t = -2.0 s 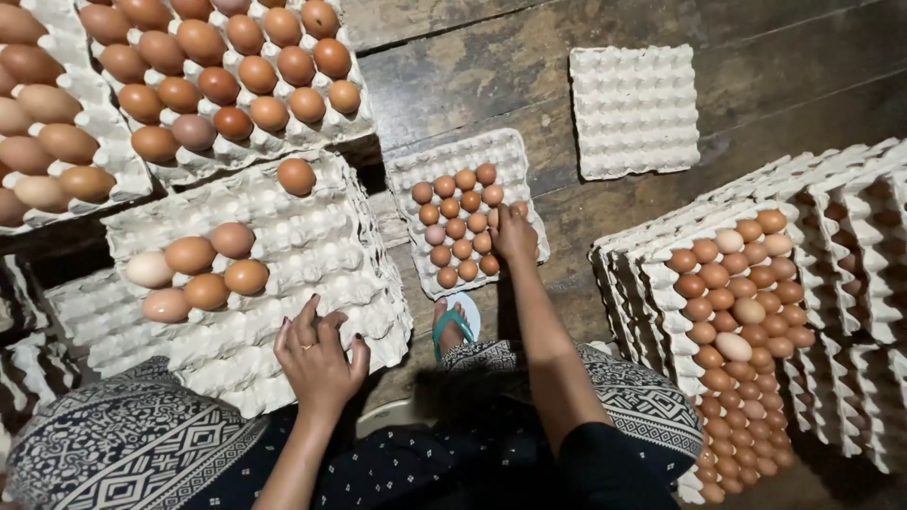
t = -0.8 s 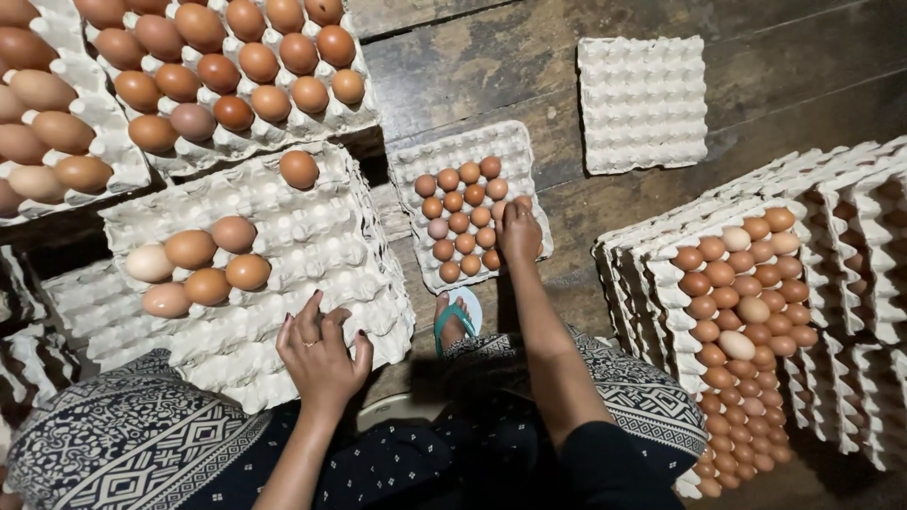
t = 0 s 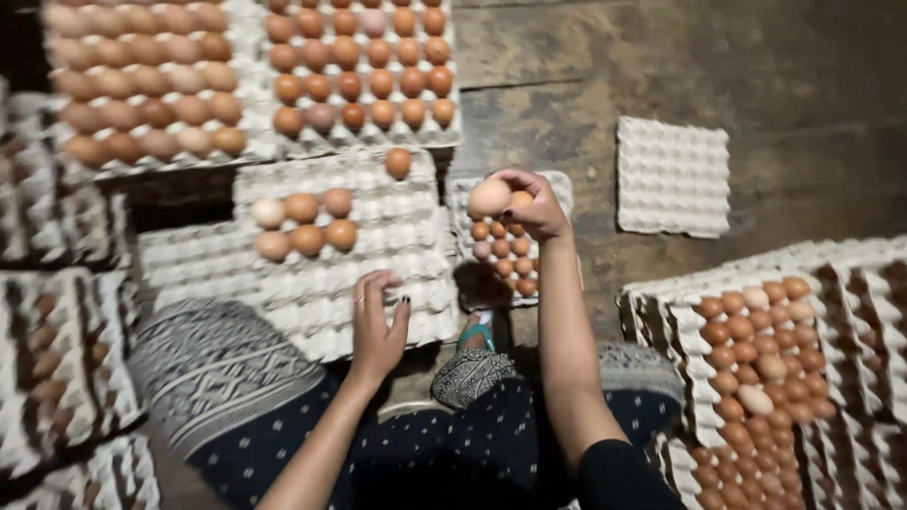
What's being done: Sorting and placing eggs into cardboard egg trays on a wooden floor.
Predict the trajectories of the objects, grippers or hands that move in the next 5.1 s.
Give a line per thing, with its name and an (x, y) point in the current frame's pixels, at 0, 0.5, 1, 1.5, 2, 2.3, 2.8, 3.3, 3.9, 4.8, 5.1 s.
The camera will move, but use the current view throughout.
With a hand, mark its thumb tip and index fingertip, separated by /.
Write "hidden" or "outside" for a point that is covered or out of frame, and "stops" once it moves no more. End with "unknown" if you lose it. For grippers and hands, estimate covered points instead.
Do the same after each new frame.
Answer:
pale tan egg: (489, 197) (176, 418) outside outside hidden hidden hidden hidden hidden hidden hidden
brown egg: (520, 203) (451, 261) (363, 335) (378, 317) (380, 284) (443, 256) (502, 264) (457, 301) hidden hidden (570, 238)
orange-brown egg: (340, 234) (340, 234) (340, 234) (340, 234) (340, 234) (340, 234) (357, 230) (404, 272) (547, 232) (550, 244) (550, 244)
left hand: (406, 299)/(399, 284) (156, 434)/(153, 394) outside outside unknown
right hand: (504, 214)/(496, 180) (312, 300)/(295, 292) (364, 278)/(352, 282) (386, 269)/(372, 264) (404, 286)/(390, 246) (455, 263)/(453, 228) (505, 235)/(498, 232) (449, 265)/(436, 251) (530, 239)/(542, 230) (574, 221)/(566, 223) (581, 217)/(583, 216)

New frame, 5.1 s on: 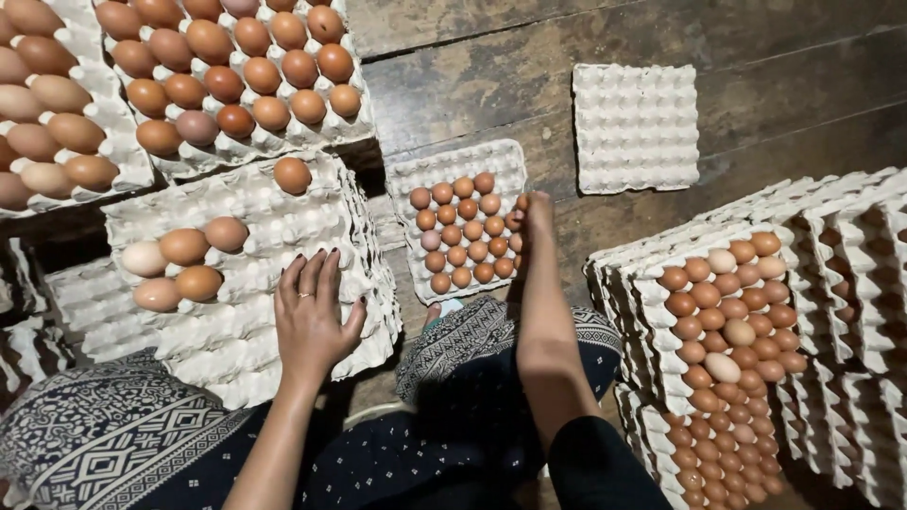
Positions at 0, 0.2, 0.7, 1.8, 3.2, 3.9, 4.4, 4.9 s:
brown egg: (225, 234) (225, 234) (225, 234) (223, 229) (256, 319) (379, 332) (484, 234) hidden
orange-brown egg: (198, 283) (198, 283) (198, 283) (198, 283) (226, 289) (355, 290) (466, 196) (476, 169)
pinkish-brown egg: (156, 295) (156, 295) (156, 295) (156, 295) (152, 289) (232, 305) (340, 267) (341, 261)
left hand: (361, 299)/(337, 252) (361, 302)/(337, 255) (360, 306)/(337, 257) (358, 314)/(339, 295) (181, 273)/(153, 265) (190, 315)/(241, 285) (354, 272)/(337, 250) (361, 261)/(339, 237)
right hand: (527, 194)/(529, 192) (506, 205)/(515, 195) (507, 204)/(508, 203) (244, 250)/(209, 217) (229, 309)/(223, 263) (372, 285)/(349, 279) (474, 193)/(467, 196) (470, 173)/(482, 159)

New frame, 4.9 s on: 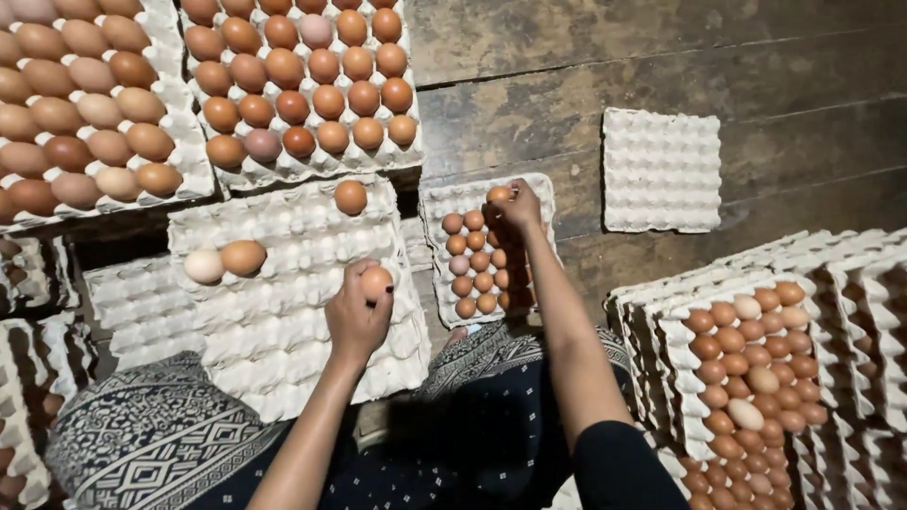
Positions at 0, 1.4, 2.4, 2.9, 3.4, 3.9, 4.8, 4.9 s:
brown egg: (350, 197) (350, 197) (353, 202) (368, 185) (513, 176) (538, 205) (534, 215) (534, 215)
right hand: (495, 201)/(507, 188) (505, 200)/(516, 184) (339, 224)/(353, 183) (378, 203)/(377, 166) (517, 175)/(523, 162) (535, 202)/(541, 194) (278, 235)/(256, 201) (255, 259)/(241, 223)

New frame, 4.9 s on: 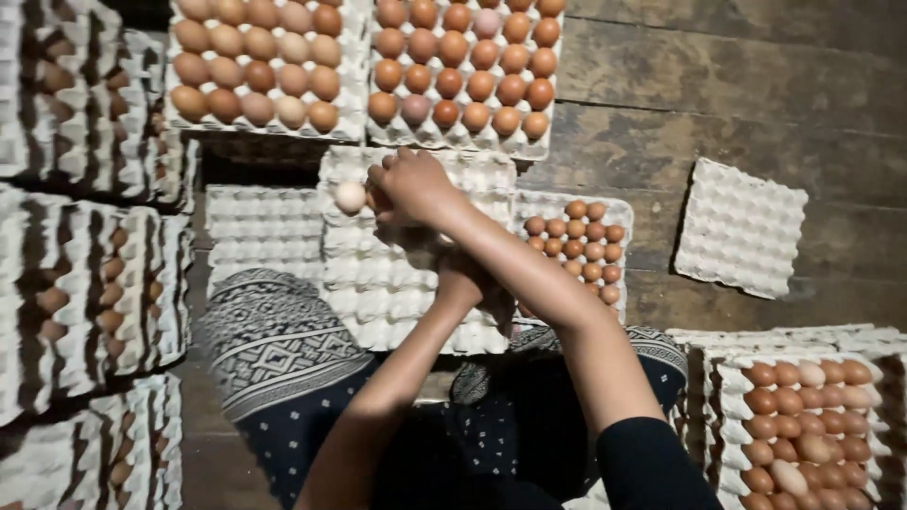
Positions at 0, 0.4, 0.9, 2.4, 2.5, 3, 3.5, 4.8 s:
pinkish-brown egg: hidden hidden (497, 248) (495, 250) (480, 250) (265, 397) outside hidden
light brown egg: (378, 198) (379, 202) (551, 170) hidden hidden hidden hidden hidden
cream-white egg: (350, 197) (350, 197) (350, 197) (350, 197) (350, 197) (382, 210) (415, 223) (768, 461)
left hand: (501, 261)/(479, 241) (498, 261)/(487, 258) (515, 257)/(493, 235) (511, 257)/(493, 233) (496, 258)/(483, 238) (235, 411)/(256, 377) outside (415, 364)/(399, 339)
right hand: (382, 209)/(379, 175) (382, 216)/(372, 185) (567, 175)/(562, 146) (563, 108)/(576, 93) (518, 117)/(516, 102) (397, 212)/(407, 192) (420, 217)/(425, 199) (761, 462)/(782, 434)

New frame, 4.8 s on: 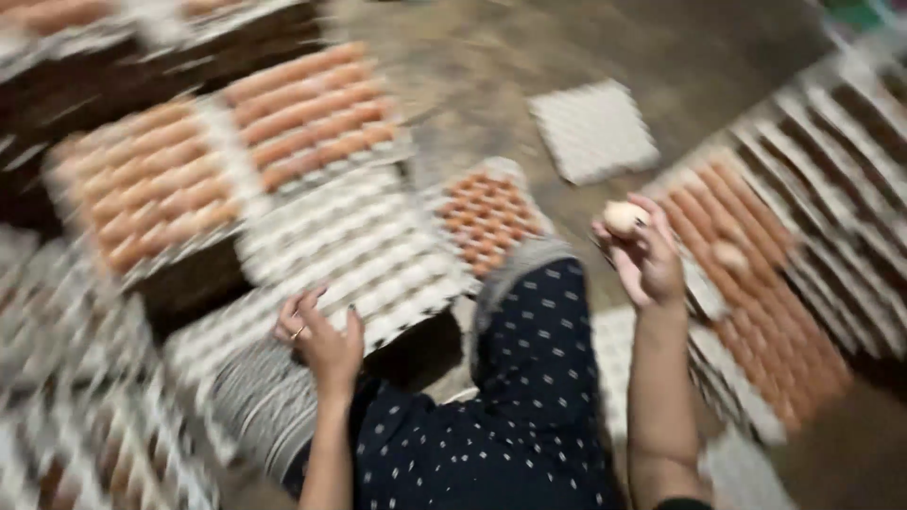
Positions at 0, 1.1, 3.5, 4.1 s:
cream-white egg: (624, 218) (705, 352) outside outside
left hand: (355, 313)/(325, 293) (416, 317)/(406, 282) (415, 334)/(406, 280) (426, 314)/(409, 281)
right hand: (632, 228)/(635, 202) (716, 352)/(720, 345) (702, 476)/(731, 480) (726, 253)/(739, 265)

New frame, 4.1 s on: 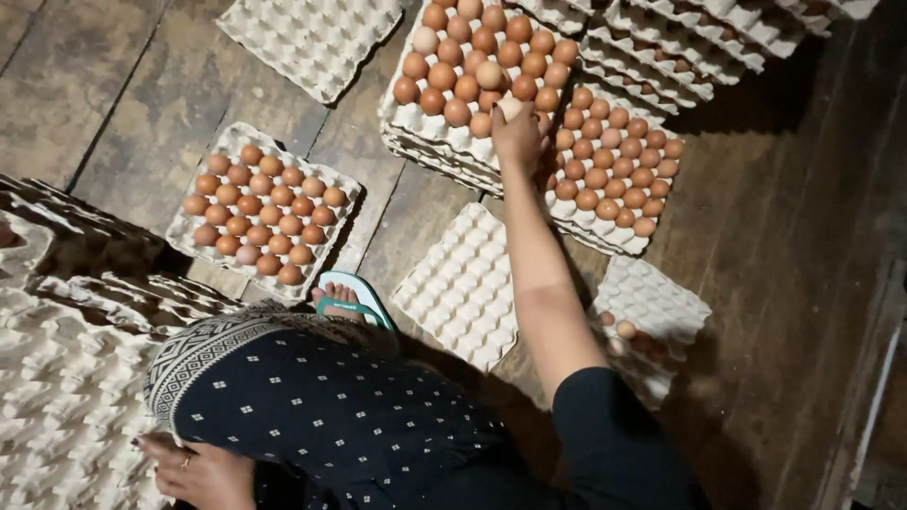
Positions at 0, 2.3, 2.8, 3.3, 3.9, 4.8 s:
pale pinkish egg: (510, 108) (689, 331) (683, 323) (648, 295) hidden hidden
right hand: (496, 107)/(520, 106) (712, 323)/(722, 322) (710, 330)/(707, 329) (526, 278)/(553, 267) (370, 267)/(373, 236) (99, 372)/(76, 339)

